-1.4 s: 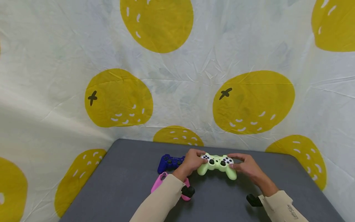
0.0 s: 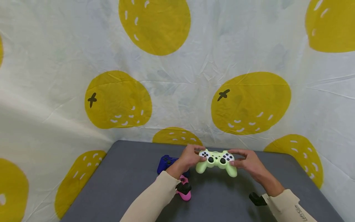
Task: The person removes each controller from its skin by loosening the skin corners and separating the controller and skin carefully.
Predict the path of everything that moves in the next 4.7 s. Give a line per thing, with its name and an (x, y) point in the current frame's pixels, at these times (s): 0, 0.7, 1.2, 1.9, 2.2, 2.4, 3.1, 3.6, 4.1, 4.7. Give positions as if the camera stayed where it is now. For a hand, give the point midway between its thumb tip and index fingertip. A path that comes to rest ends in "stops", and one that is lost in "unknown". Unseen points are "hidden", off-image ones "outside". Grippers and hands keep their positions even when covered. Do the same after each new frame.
left hand: (211, 155) (213, 158) (212, 159) (213, 159) (213, 159) (214, 159) (214, 159) (215, 160) (214, 161) (213, 162)

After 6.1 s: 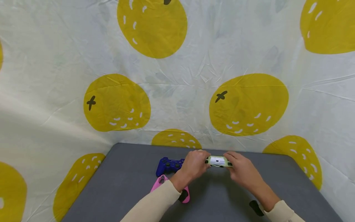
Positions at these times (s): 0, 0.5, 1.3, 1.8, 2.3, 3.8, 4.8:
white controller in light green skin: (217, 161) (217, 160) (215, 161) (216, 161) (216, 163) (215, 168) (215, 170)
left hand: (214, 164) (214, 163) (210, 166) (209, 165) (209, 167) (211, 170) (210, 171)
right hand: (229, 163) (231, 165) (229, 167) (231, 168) (231, 170) (231, 174) (230, 176)

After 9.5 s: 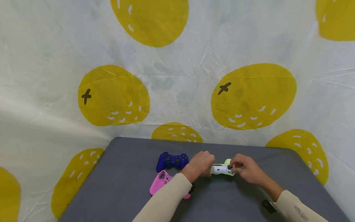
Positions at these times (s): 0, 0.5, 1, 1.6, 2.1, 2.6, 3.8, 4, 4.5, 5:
left hand: (214, 172) (215, 171) (215, 172) (216, 172) (217, 172) (216, 172) (219, 169) (219, 170) (222, 169) (222, 172)
right hand: (234, 171) (231, 175) (237, 173) (242, 175) (241, 175) (231, 173) stops

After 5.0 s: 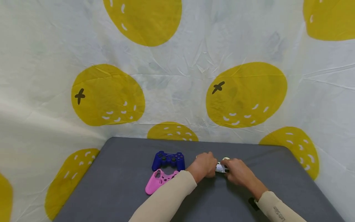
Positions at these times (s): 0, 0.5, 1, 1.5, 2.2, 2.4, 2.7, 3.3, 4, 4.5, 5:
left hand: (217, 170) (215, 166) (208, 166) (210, 167) (212, 171) (210, 172) (205, 171) (203, 166) (202, 161) (201, 165) (202, 165)

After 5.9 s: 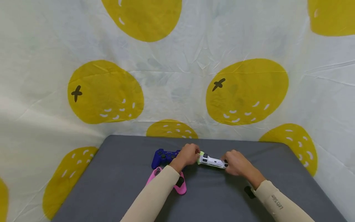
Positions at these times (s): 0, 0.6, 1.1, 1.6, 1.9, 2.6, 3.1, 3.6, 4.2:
white controller in light green skin: (214, 161) (214, 162) (216, 161) (217, 156) (216, 153) (217, 147) (217, 145) (218, 143) (218, 138)
left hand: (204, 155) (203, 157) (211, 160) (211, 152) (210, 149) (210, 144) (211, 142) (209, 142) (209, 137)
right hand: (228, 166) (228, 166) (227, 164) (228, 155) (229, 150) (233, 148) (236, 146) (235, 145) (235, 140)

